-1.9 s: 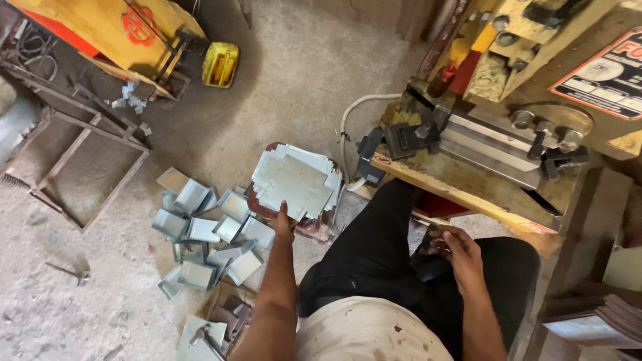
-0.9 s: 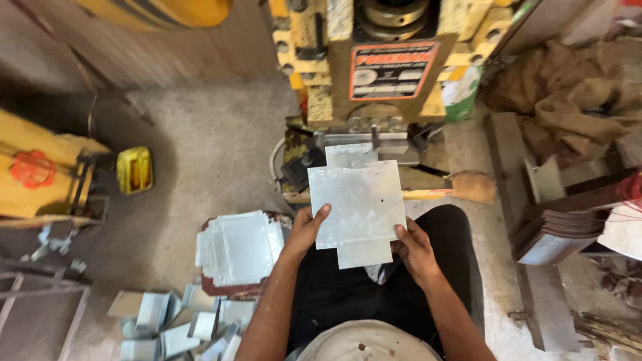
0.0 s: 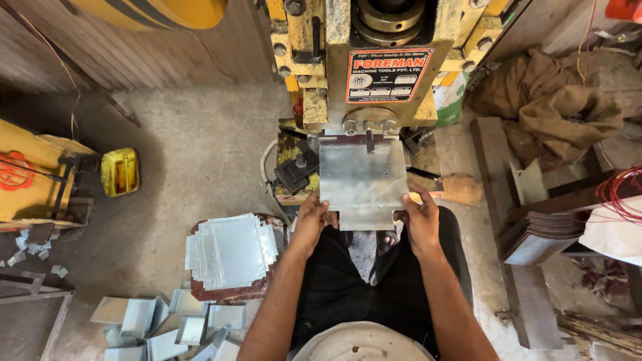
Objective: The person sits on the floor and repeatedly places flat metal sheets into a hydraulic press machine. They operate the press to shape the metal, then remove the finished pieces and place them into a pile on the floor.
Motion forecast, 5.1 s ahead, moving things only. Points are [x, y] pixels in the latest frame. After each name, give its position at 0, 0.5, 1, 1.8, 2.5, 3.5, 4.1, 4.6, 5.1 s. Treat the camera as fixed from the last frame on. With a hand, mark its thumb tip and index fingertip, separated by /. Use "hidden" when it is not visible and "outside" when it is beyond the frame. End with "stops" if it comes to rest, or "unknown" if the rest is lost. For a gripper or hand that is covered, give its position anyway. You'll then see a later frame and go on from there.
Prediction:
notched metal sheet folded into a tray: [363, 178] [370, 170] [380, 176] [360, 180] [365, 175] [361, 170] [362, 169] [362, 167] [365, 158]
left hand: [328, 202]/[332, 194] [304, 188]/[332, 190] [327, 201]/[356, 194] [324, 208]/[328, 199] [313, 190]/[332, 193] [337, 194]/[335, 185] [332, 199]/[322, 184] [362, 232]/[362, 232] [376, 178]/[381, 193]
right hand: [403, 196]/[405, 183] [434, 186]/[415, 179] [387, 225]/[380, 208] [402, 206]/[403, 188] [428, 188]/[403, 184] [377, 203]/[372, 197] [377, 200]/[375, 200] [376, 202]/[379, 199] [422, 187]/[402, 185]

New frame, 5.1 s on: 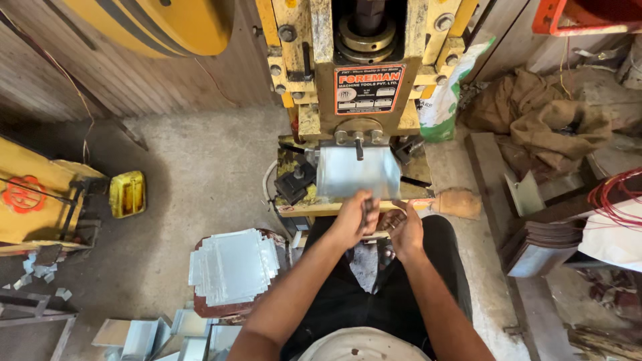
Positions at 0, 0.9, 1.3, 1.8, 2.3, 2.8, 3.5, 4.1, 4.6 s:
notched metal sheet folded into a tray: [358, 173] [359, 174] [357, 171] [357, 173] [360, 174] [362, 209] [241, 294] [191, 343] [191, 343]
left hand: [368, 193]/[373, 206] [330, 202]/[322, 183] [322, 199]/[317, 182] [323, 199]/[313, 182] [322, 194]/[305, 175] [311, 226]/[323, 225] [229, 322]/[238, 328] [277, 272]/[268, 256] [282, 263]/[278, 262]
right hand: [413, 200]/[395, 199] [370, 199]/[394, 178] [374, 197]/[393, 177] [375, 197]/[395, 179] [377, 195]/[407, 168] [397, 214]/[398, 205] [313, 268]/[306, 256] [331, 258]/[325, 252] [376, 251]/[371, 247]

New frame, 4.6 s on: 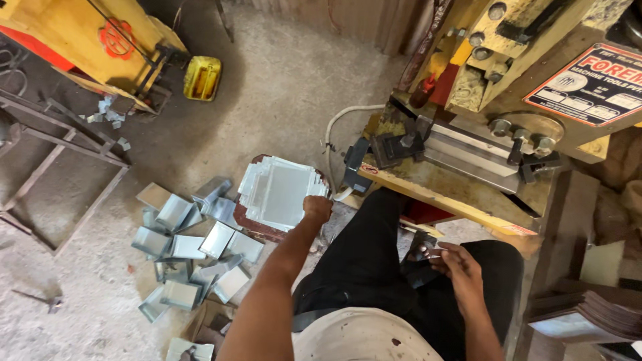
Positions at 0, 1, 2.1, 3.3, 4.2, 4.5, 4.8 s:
notched metal sheet folded into a tray: [284, 194] [330, 189] [480, 192] [525, 206] [468, 188] stops
left hand: [330, 213]/[326, 210] [306, 217]/[309, 200] [417, 191]/[422, 196] [434, 212]/[457, 213] [403, 195]/[409, 201] [413, 197]/[419, 199] [403, 186]/[413, 199]
right hand: [446, 253]/[440, 247] [439, 247]/[426, 241] [492, 235]/[504, 216] [502, 249]/[509, 231] [495, 237]/[483, 222] [517, 233]/[486, 224] [525, 232]/[487, 222]

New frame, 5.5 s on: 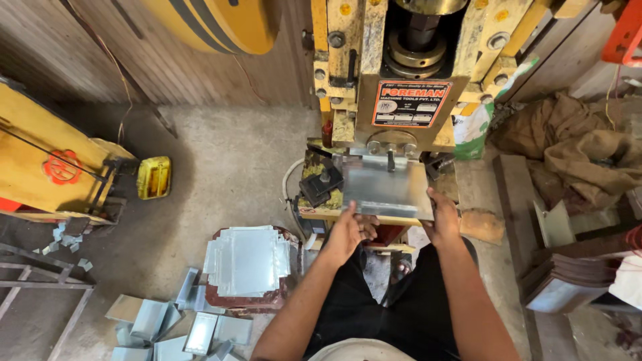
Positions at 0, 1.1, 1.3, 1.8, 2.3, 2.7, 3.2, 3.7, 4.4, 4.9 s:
notched metal sheet folded into a tray: [385, 190] [384, 185] [384, 184] [395, 170] [393, 199] [401, 194] [394, 175] stops
left hand: [350, 199]/[370, 211] [348, 209]/[350, 198] [351, 214]/[346, 200] [386, 221]/[380, 206] [385, 221]/[388, 232] [357, 213]/[358, 197] [364, 201]/[353, 175] [363, 199]/[350, 174] [364, 199]/[348, 172] [362, 205]/[346, 178]
right hand: [432, 190]/[425, 196] [384, 219]/[381, 220] [384, 219]/[383, 219] [386, 231]/[387, 223] [442, 211]/[422, 207] [419, 213]/[433, 193] [413, 202]/[428, 180] [412, 201]/[426, 182] [413, 202]/[425, 185] [401, 201]/[426, 172]

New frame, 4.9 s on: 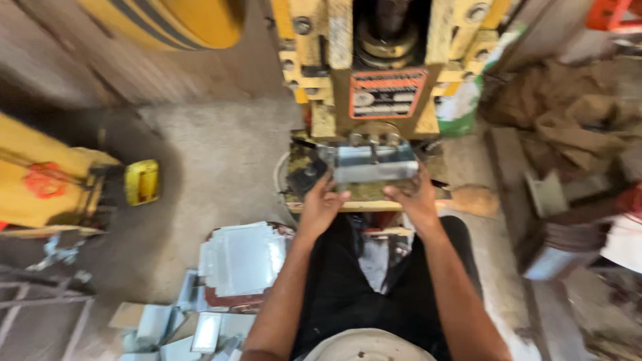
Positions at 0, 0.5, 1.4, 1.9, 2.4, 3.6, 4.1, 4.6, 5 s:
notched metal sheet folded into a tray: [374, 165] [364, 204] [198, 315] stops
notched metal sheet: [244, 258] [244, 258] [244, 258] [244, 258] [244, 258] [237, 253] [237, 248] [337, 235] [374, 189]
left hand: [346, 194]/[329, 168] [313, 219]/[324, 224] [225, 292]/[226, 287] [289, 259]/[291, 241] [291, 252]/[291, 243] [239, 275]/[207, 295] [233, 254]/[232, 255] [301, 238]/[311, 231] [341, 218]/[339, 208]
right hand: [385, 189]/[409, 157] [398, 215]/[406, 200] [318, 251]/[314, 247] [339, 237]/[334, 234] [364, 231]/[360, 229] [323, 231]/[317, 233] [307, 240]/[302, 244] [384, 240]/[374, 227] [406, 217]/[401, 206]

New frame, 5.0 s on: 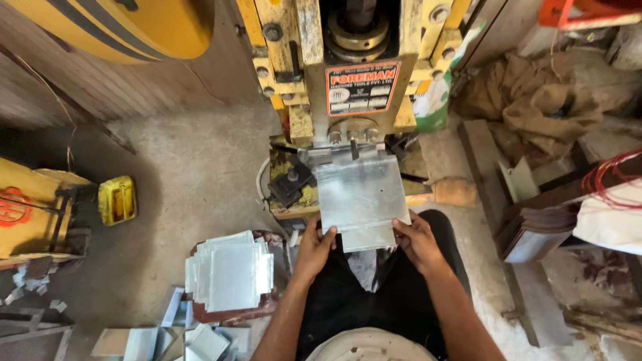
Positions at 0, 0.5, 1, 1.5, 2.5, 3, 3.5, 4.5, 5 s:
notched metal sheet: [362, 197] [356, 186] [357, 184] [357, 175] [350, 180] [358, 180] [360, 168] [353, 181] [350, 180]
left hand: [333, 228]/[329, 218] [323, 212]/[324, 202] [313, 206]/[327, 208] [302, 204]/[328, 206] [318, 206]/[327, 202] [318, 201]/[327, 201] [299, 198]/[321, 194] [328, 211]/[324, 197] [328, 233]/[329, 217]
right hand: [396, 222]/[390, 211] [390, 213]/[399, 192] [413, 199]/[398, 190] [411, 171]/[395, 176] [395, 202]/[393, 188] [408, 197]/[395, 191] [426, 189]/[398, 189] [366, 210]/[359, 213] [365, 209]/[362, 209]

